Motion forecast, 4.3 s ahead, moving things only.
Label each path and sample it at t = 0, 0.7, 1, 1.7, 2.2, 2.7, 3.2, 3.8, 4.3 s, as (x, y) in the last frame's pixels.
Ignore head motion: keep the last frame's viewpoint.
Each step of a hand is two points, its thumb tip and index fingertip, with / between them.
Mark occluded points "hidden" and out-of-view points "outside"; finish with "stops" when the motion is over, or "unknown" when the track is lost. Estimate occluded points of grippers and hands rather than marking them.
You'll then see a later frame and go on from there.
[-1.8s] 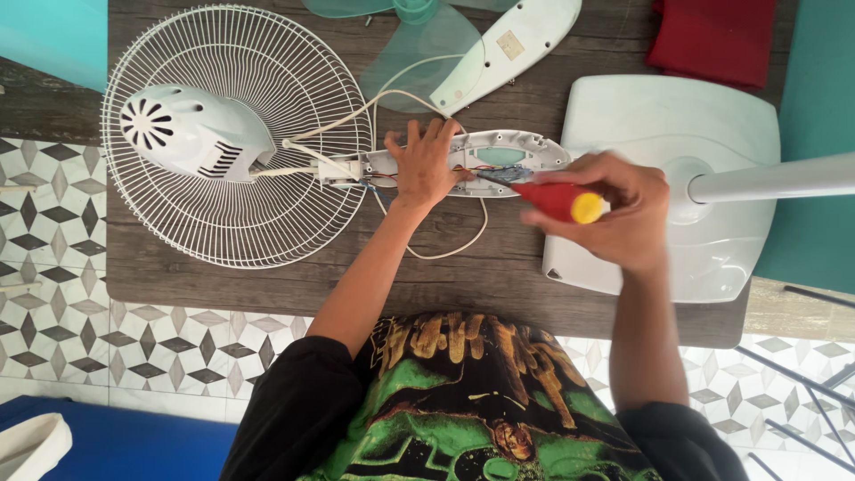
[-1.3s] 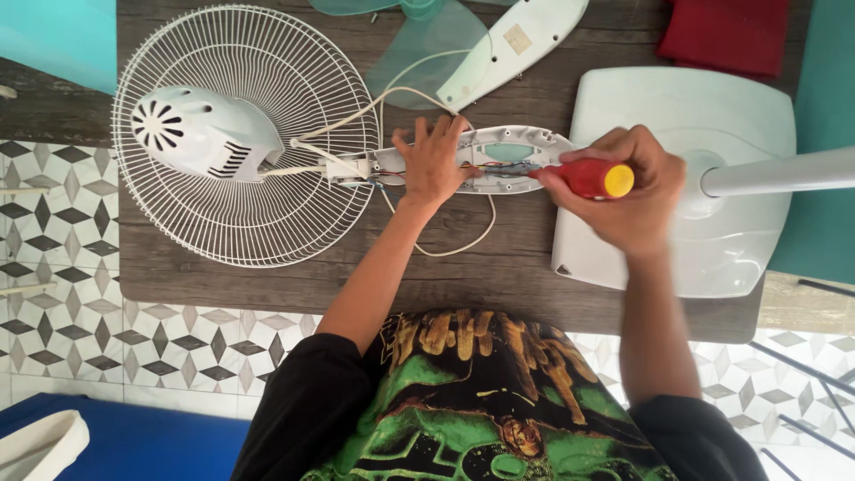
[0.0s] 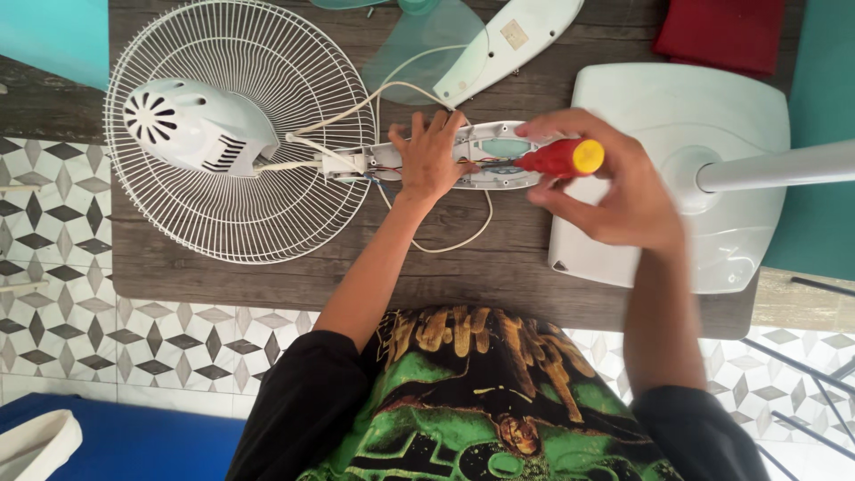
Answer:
red screwdriver with yellow cap: (545, 159) (544, 196) (586, 174) (572, 175) (548, 184) (569, 174) (588, 159) (685, 179) (680, 178)
right hand: (539, 201)/(540, 142) (530, 223)/(520, 195) (560, 150)/(560, 139) (551, 148)/(611, 174) (539, 215)/(554, 171) (558, 192)/(558, 151) (573, 138)/(627, 154) (709, 166)/(757, 163) (701, 165)/(744, 164)

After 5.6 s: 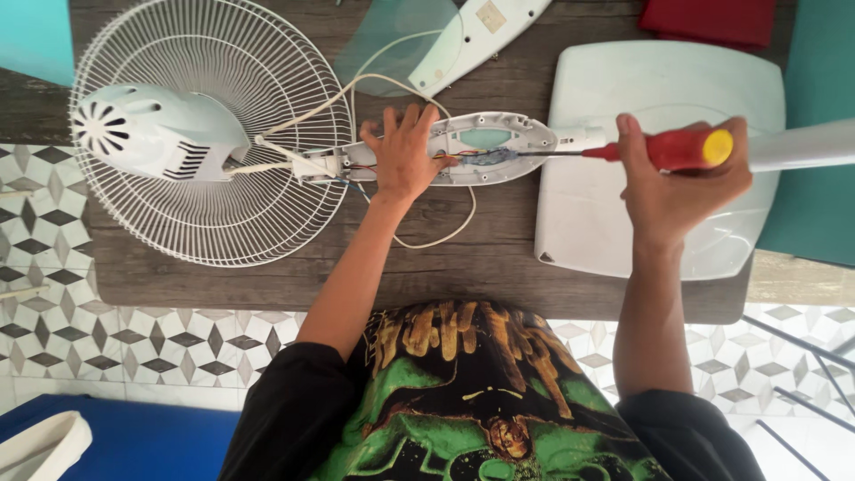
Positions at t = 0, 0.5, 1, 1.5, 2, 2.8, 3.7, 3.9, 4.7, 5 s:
red screwdriver with yellow cap: (641, 151) (616, 145) (629, 146) (649, 165) (573, 157) (512, 163) (526, 159) (545, 153) (539, 148) (526, 164)
right hand: (623, 122)/(682, 137) (609, 147)/(635, 111) (619, 130)/(670, 146) (662, 173)/(696, 142) (576, 163)/(607, 139) (494, 178)/(531, 143) (508, 175)/(545, 138) (518, 144)/(575, 134) (518, 163)/(560, 114) (522, 180)/(536, 139)

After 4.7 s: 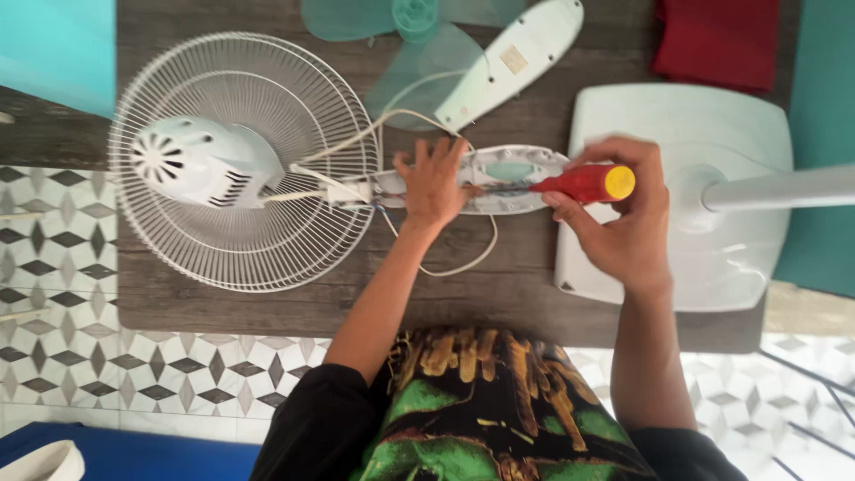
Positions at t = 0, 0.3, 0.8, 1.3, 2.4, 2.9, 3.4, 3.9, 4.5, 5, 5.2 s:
red screwdriver with yellow cap: (572, 184) (558, 198) (550, 196) (573, 206) (549, 206) (547, 201) (543, 204) (552, 205) (548, 213) (554, 210) (565, 215)
right hand: (551, 197)/(593, 154) (552, 213)/(568, 176) (527, 202)/(580, 166) (538, 192)/(603, 196) (529, 220)/(556, 191) (533, 220)/(544, 186) (524, 214)/(540, 190) (540, 219)/(551, 194) (533, 226)/(556, 191) (530, 221)/(543, 191) (530, 203)/(578, 202)

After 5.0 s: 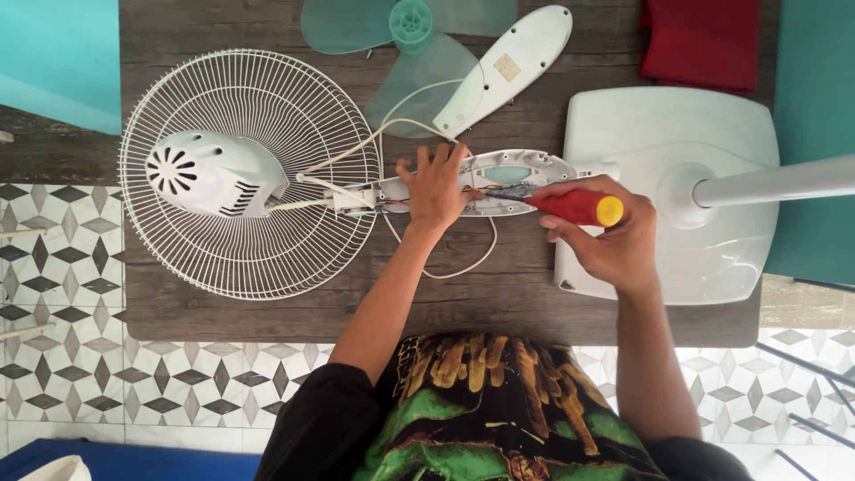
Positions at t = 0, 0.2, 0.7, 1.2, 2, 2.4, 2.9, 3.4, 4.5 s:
red screwdriver with yellow cap: (561, 204) (572, 209) (560, 207) (574, 193) (561, 202) (569, 205) (570, 196) (580, 201) (572, 201)
right hand: (539, 215)/(551, 187) (537, 199)/(584, 196) (534, 211)/(579, 190) (554, 206)/(575, 159) (546, 220)/(556, 191) (549, 224)/(557, 191) (557, 214)/(565, 177) (557, 219)/(577, 177) (545, 200)/(595, 192)

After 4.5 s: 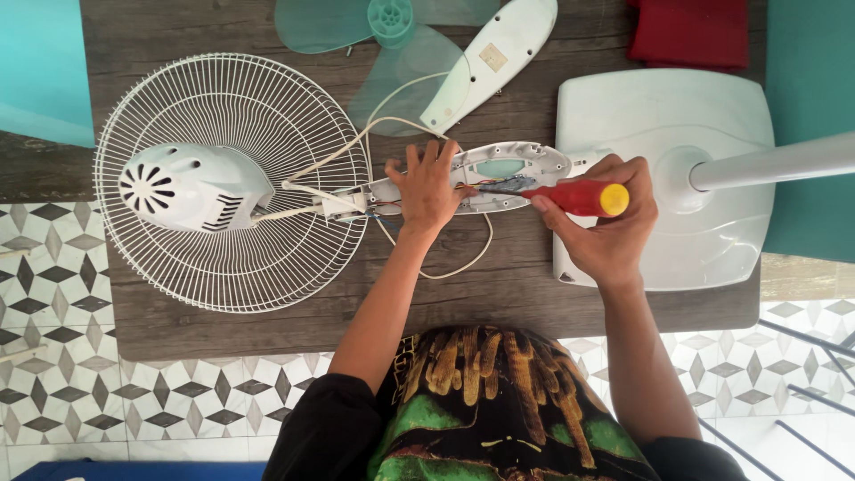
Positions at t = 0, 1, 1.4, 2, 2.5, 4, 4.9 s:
red screwdriver with yellow cap: (564, 196) (550, 193) (560, 177) (576, 185) (570, 204) (557, 207) (671, 174)
right hand: (536, 197)/(587, 186) (545, 212)/(553, 161) (533, 179)/(565, 157) (545, 169)/(593, 178) (543, 200)/(585, 194) (521, 199)/(556, 187) (694, 180)/(737, 169)

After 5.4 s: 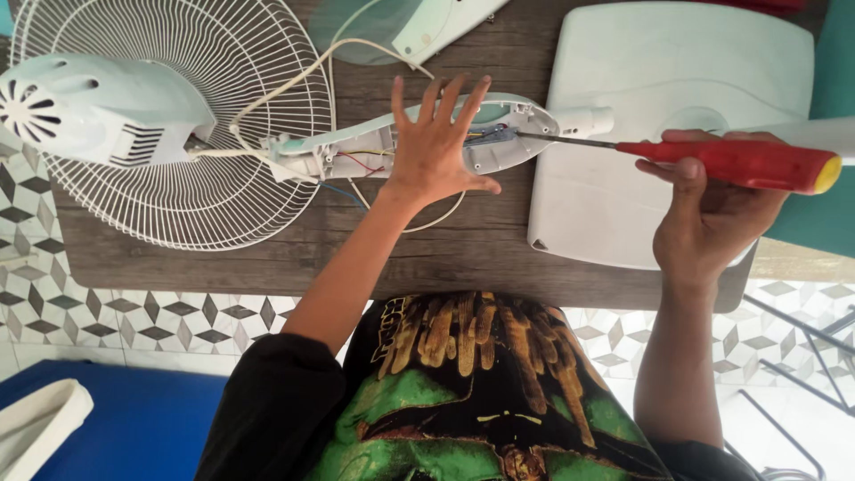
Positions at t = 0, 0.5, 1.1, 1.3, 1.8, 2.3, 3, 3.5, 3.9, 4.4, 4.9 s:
red screwdriver with yellow cap: (675, 154) (683, 159) (652, 170) (629, 156) (666, 145) (673, 177) (627, 201) (592, 197) (582, 173) (567, 135) (576, 144)
white fan head with grille and open neck housing: (230, 142) (240, 134) (247, 134) (248, 134) (245, 143) (248, 140) (242, 139) (245, 136) stops
left hand: (493, 190)/(485, 79) (491, 171)/(490, 78) (498, 172)/(497, 76) (499, 171)/(497, 76) (493, 155)/(493, 68) (454, 157)/(436, 99) (452, 147)/(434, 103) (453, 141)/(438, 100) stops
right hand: (690, 157)/(736, 142) (697, 163)/(743, 149) (637, 191)/(643, 154) (601, 170)/(618, 148) (646, 131)/(695, 127) (663, 169)/(697, 159) (629, 202)/(675, 190) (579, 193)/(623, 182) (557, 190)/(582, 154) (532, 152)/(568, 118) (534, 138)/(584, 121)

